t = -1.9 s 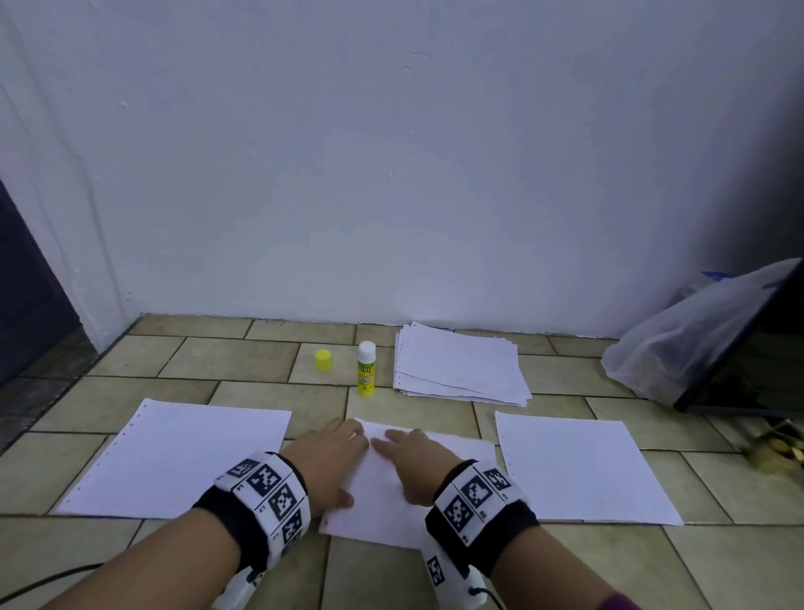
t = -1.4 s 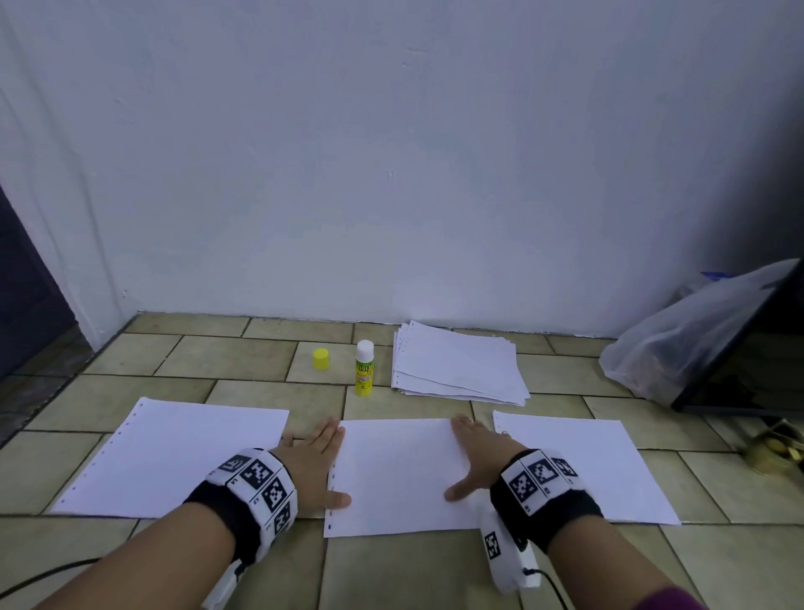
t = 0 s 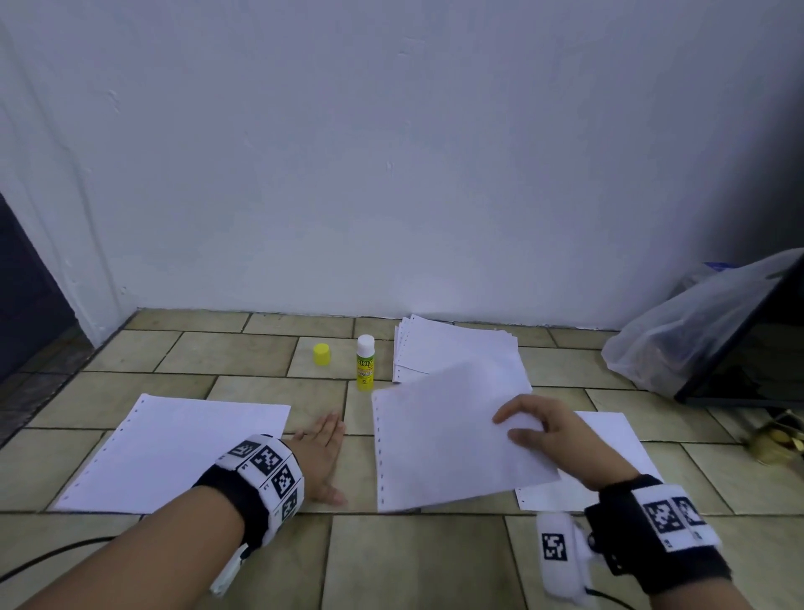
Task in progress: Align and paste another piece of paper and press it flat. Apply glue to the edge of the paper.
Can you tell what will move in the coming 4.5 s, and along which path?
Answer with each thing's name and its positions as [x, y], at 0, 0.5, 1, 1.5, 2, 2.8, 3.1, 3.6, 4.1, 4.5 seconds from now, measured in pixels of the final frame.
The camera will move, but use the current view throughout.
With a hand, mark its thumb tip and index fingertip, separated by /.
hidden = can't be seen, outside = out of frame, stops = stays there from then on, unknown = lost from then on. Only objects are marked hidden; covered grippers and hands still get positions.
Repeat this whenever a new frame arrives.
white perforated paper sheet: [455, 438] [467, 339] [456, 356] stops
white perforated paper sheet: [177, 454] [177, 454] [177, 454] [177, 454] [177, 454] [215, 443] [355, 465] [375, 462] stops
left hand: [346, 496]/[340, 418] [346, 492]/[339, 413] [343, 497]/[341, 418] [344, 495]/[340, 417] [335, 469]/[343, 413] [290, 412]/[303, 377] [432, 494]/[403, 450] [381, 479]/[403, 443] [380, 481]/[401, 447] [377, 482]/[395, 453]
right hand: [510, 434]/[497, 428] [517, 341]/[500, 329] [482, 385]/[485, 365] [507, 447]/[501, 374] [517, 498]/[502, 413] [515, 496]/[510, 441] [525, 457]/[508, 438] [528, 450]/[505, 438] [379, 373]/[388, 357] [366, 375]/[370, 362]

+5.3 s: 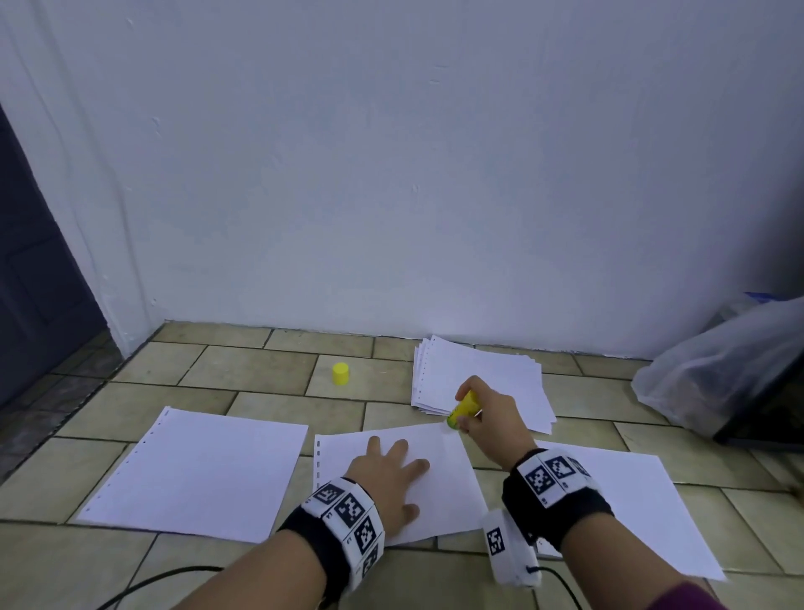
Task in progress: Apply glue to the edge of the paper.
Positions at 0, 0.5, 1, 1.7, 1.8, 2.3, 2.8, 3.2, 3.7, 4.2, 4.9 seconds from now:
white perforated paper sheet: [394, 484] [399, 485] [386, 499] [392, 502] [392, 502] [394, 501] [395, 503] [405, 501] [392, 501] [391, 501] [388, 520]
yellow glue stick: [464, 410] [478, 455] [499, 434] [448, 411] [438, 408] [433, 430] [469, 505] [480, 429] [457, 416] [457, 450] [466, 423]
left hand: [417, 504]/[424, 460] [410, 495]/[424, 460] [390, 502]/[407, 461] [397, 516]/[393, 451] [390, 529]/[394, 450] [387, 530]/[395, 447] [378, 505]/[400, 453] [406, 512]/[416, 468] [414, 519]/[418, 460] [401, 534]/[419, 458] [402, 526]/[412, 474]
right hand: [461, 417]/[458, 401] [480, 459]/[469, 442] [496, 439]/[506, 412] [446, 413]/[456, 399] [434, 411]/[443, 396] [440, 437]/[431, 415] [470, 509]/[457, 485] [479, 427]/[488, 415] [456, 418]/[461, 397] [460, 453]/[457, 424] [465, 420]/[473, 409]

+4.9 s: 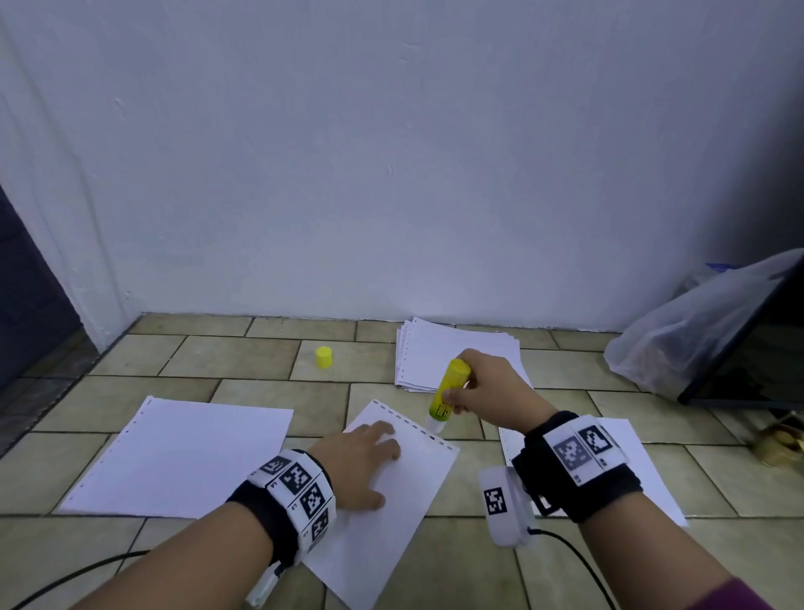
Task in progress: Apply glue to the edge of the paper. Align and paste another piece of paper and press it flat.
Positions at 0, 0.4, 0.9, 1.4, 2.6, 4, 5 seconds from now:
white perforated paper sheet: [374, 491] [381, 487] [387, 488] [386, 485] [397, 459] [410, 456] hidden
yellow glue stick: [446, 395] [428, 385] [398, 395] [451, 462] [361, 363] stops
white perforated paper sheet: [588, 467] [588, 467] [588, 467] [588, 467] [588, 467] [582, 462] [417, 453]
left hand: [388, 496]/[397, 448] [385, 487]/[372, 433] [388, 499]/[377, 419] [371, 492]/[375, 424] [359, 474]/[352, 421] [344, 468]/[349, 411] [350, 481]/[352, 434]
right hand: [445, 392]/[452, 381] [427, 385]/[433, 369] [405, 397]/[401, 377] [451, 466]/[438, 430] [361, 368]/[369, 351] [561, 431]/[555, 438] [356, 453]/[362, 431]

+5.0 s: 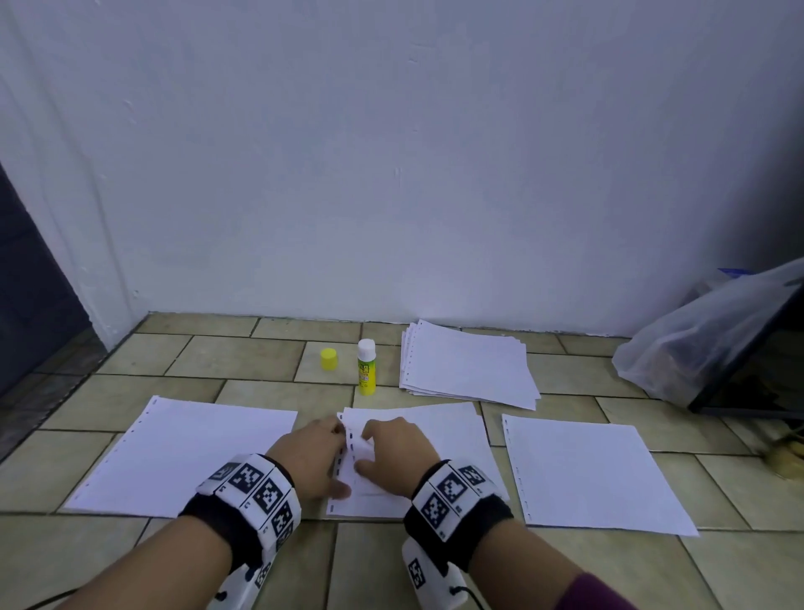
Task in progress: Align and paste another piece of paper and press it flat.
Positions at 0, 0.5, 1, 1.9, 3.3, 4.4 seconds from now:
white perforated paper sheet: [421, 458] [417, 460] [416, 461] [414, 462] [410, 472] [412, 497]
left hand: [353, 485]/[356, 437] [334, 486]/[340, 462] [337, 484]/[347, 443] [332, 488]/[338, 444] [366, 481]/[343, 429] [376, 501]/[361, 419]
right hand: [360, 456]/[366, 434] [360, 456]/[370, 439] [354, 458]/[369, 443] [365, 460]/[369, 438] [410, 484]/[455, 423] [393, 501]/[382, 417]

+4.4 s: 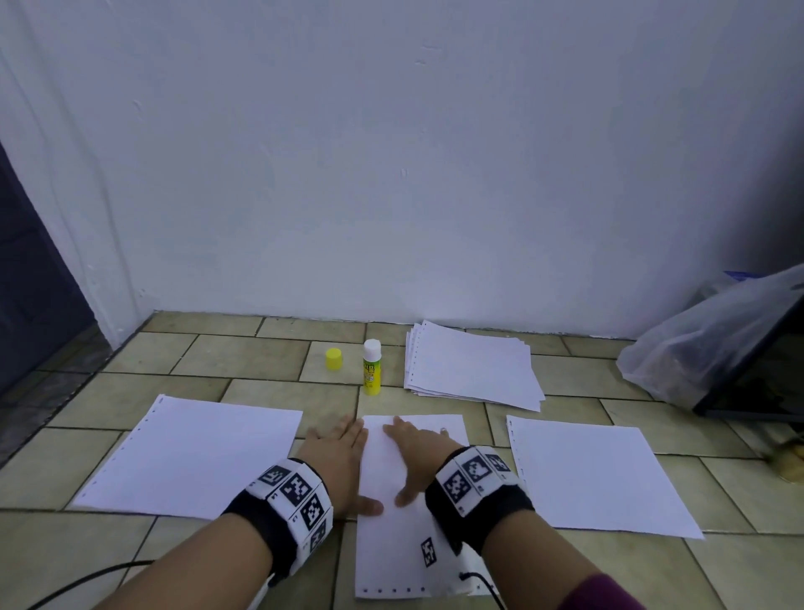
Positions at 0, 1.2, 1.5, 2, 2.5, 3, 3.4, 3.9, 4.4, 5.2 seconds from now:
white perforated paper sheet: [417, 498] [408, 477] [404, 470] [402, 471] [421, 502] [424, 501] [427, 500] [412, 479] [416, 470] [423, 451]
left hand: [382, 501]/[366, 419] [353, 498]/[347, 417] [354, 495]/[341, 418] [358, 492]/[341, 419] [389, 482]/[381, 461] [386, 489]/[376, 426] [391, 485]/[373, 432] [354, 470]/[362, 424] [354, 469]/[349, 424] [359, 469]/[348, 423]
right hand: [399, 502]/[387, 417] [365, 491]/[363, 424] [374, 465]/[371, 418] [428, 467]/[438, 421] [418, 461]/[419, 428] [410, 477]/[400, 426] [432, 499]/[440, 420] [424, 475]/[398, 427] [453, 511]/[475, 410] [479, 475]/[462, 457]

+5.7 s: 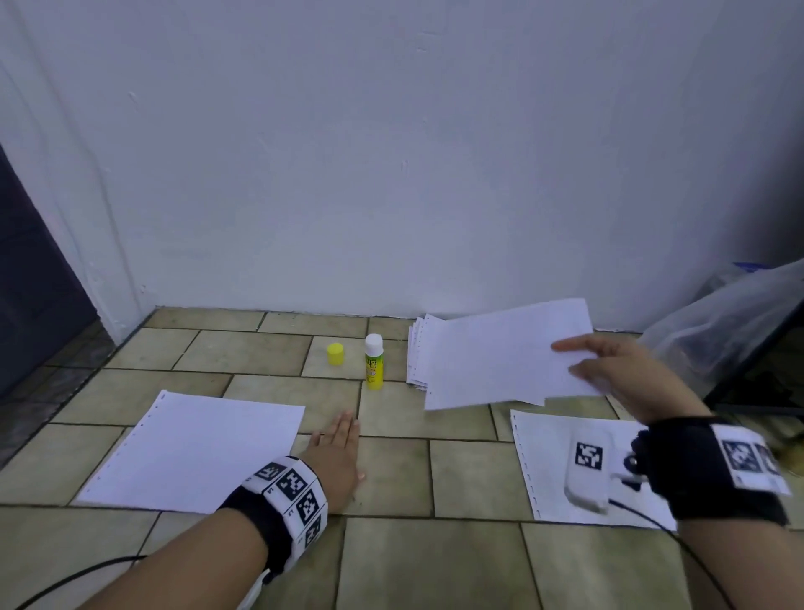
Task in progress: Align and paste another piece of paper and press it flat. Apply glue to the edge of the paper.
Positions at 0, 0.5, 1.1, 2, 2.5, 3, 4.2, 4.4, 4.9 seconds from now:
yellow glue stick: [373, 362] [373, 362] [373, 362] [373, 362] [373, 362] [373, 362] [373, 362] [374, 364] [477, 382]
white perforated paper sheet: [509, 356] [475, 356] stops
white perforated paper sheet: [196, 450] [196, 450] [196, 450] [196, 450] [198, 453] [301, 448] [398, 462] stops
left hand: [359, 467]/[353, 417] [359, 464]/[353, 415] [357, 467]/[351, 417] [304, 450]/[300, 408] [257, 484]/[239, 451] [349, 432]/[346, 428] [407, 497]/[405, 441] [406, 497]/[397, 450] [419, 495]/[407, 432]
right hand: [573, 370]/[552, 349] [526, 371]/[508, 366] [512, 360]/[505, 360] [528, 493]/[520, 410] [531, 500]/[527, 445] [535, 474]/[526, 444] [377, 369]/[387, 342] [372, 367]/[377, 350] [465, 391]/[478, 374]

